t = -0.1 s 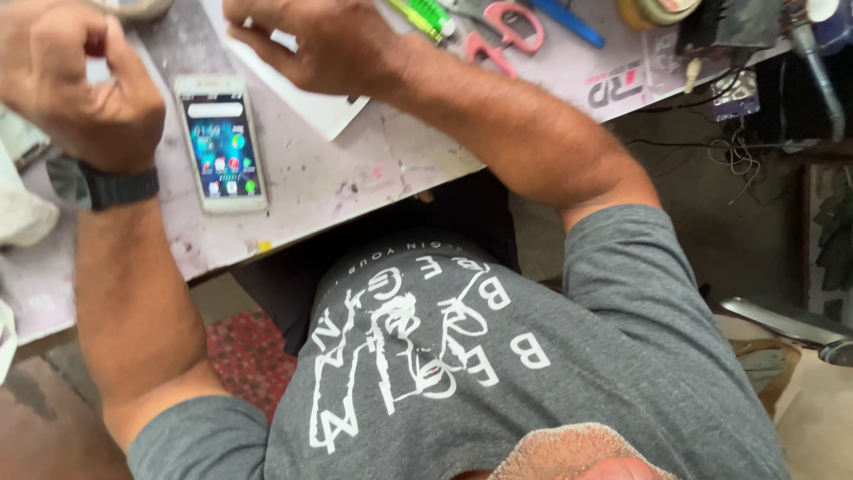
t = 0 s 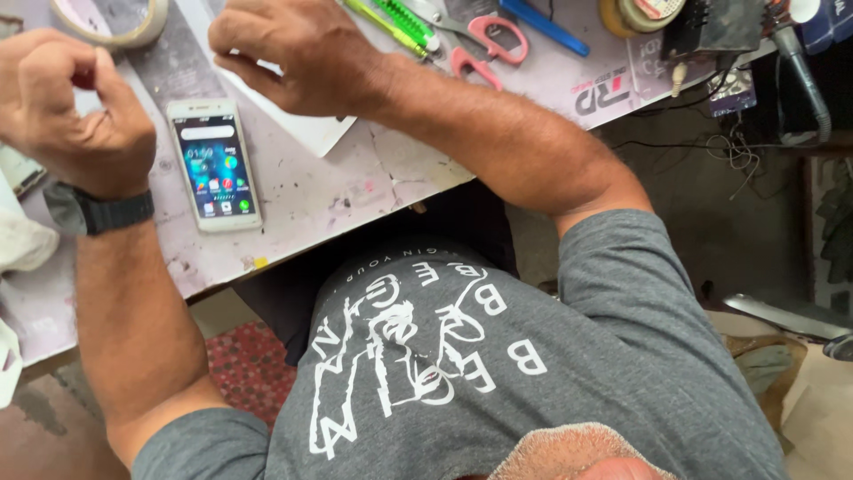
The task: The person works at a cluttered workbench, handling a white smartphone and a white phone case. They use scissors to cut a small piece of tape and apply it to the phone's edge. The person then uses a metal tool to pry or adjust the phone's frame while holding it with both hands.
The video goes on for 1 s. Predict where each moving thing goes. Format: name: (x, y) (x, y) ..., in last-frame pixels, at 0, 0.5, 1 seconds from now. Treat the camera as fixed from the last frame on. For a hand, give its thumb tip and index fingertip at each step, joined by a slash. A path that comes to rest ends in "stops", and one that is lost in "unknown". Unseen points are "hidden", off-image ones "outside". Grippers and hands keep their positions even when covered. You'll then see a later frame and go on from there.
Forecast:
left hand: (91, 80)/(97, 78) (81, 77)/(79, 72) (83, 73)/(85, 72)

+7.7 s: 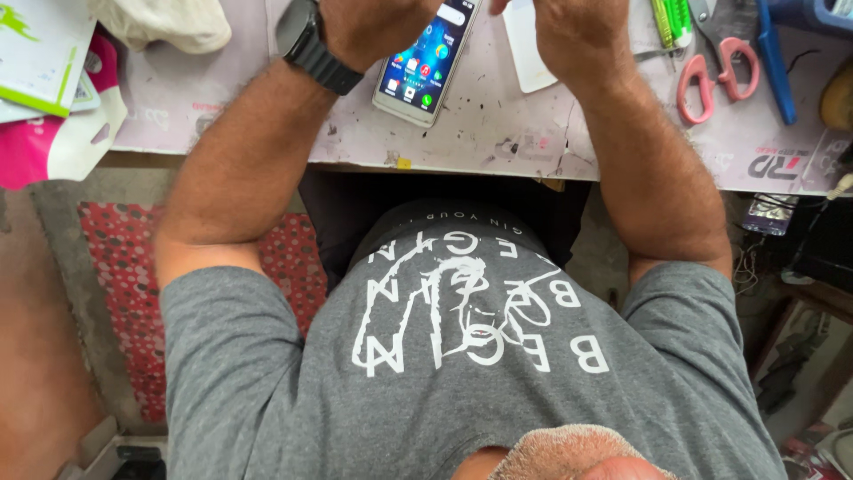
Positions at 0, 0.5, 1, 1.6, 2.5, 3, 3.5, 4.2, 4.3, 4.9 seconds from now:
white smartphone: (425, 59) (430, 28) (426, 32) (444, 30) (442, 28) (441, 26) (439, 25) (412, 17) (404, 50) (404, 50)

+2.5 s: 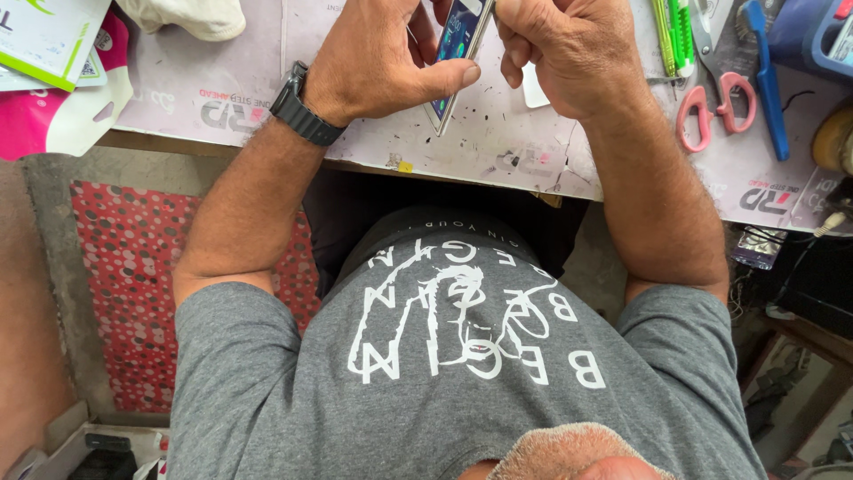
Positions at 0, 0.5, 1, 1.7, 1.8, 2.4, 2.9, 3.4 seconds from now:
white smartphone: (458, 51) (460, 50) (460, 50) (438, 39) (416, 79) stops
left hand: (464, 77)/(450, 20) (465, 79)/(450, 20) (464, 75)/(450, 15) (445, 66)/(428, 1) (460, 45)/(437, 15) outside/(462, 18) outside/(461, 3) outside
right hand: (513, 1)/(518, 35) outside/(515, 28) outside/(515, 14) (522, 5)/(534, 22) (522, 1)/(535, 22) outside/(531, 13) outside outside

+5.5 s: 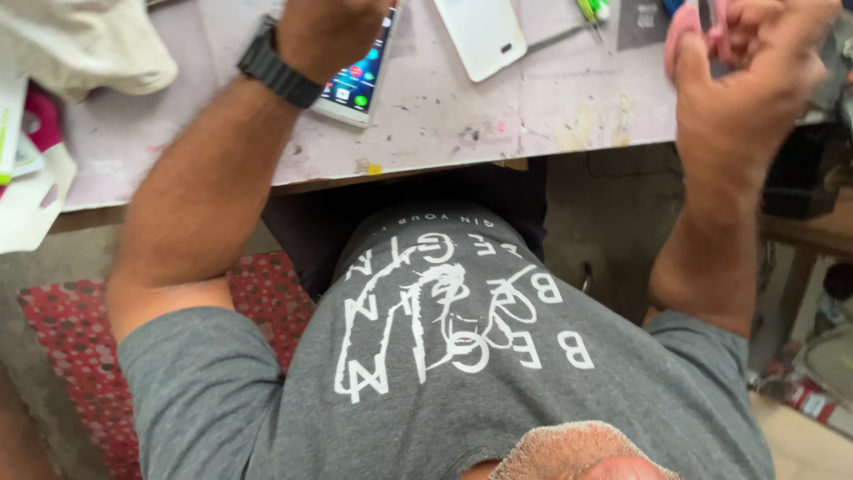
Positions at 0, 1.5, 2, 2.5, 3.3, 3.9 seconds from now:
pink-handled scissors: (698, 32) (453, 56) (454, 62) (450, 69) (484, 77) (614, 39)
left hand: outside/(369, 11) outside outside outside outside/(407, 4) outside
right hand: (683, 46)/(743, 0) (443, 74)/(434, 38) (443, 73)/(437, 47) (436, 80)/(435, 59) (470, 93)/(479, 58) (618, 63)/(626, 53)

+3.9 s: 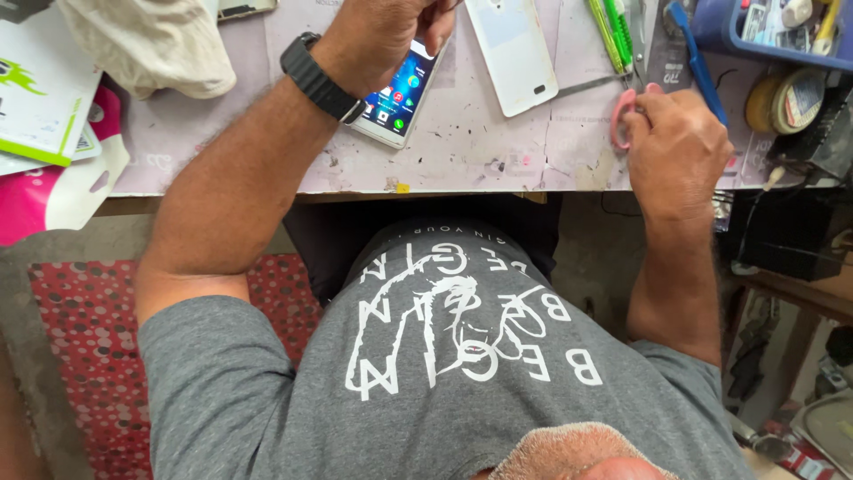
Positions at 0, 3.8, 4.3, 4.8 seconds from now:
pink-handled scissors: (634, 88) (651, 93) stops
left hand: outside/(446, 15) (473, 28)/(438, 13) outside/(434, 3) outside/(437, 0)
right hand: (636, 110)/(644, 102) (478, 16)/(487, 14) outside outside

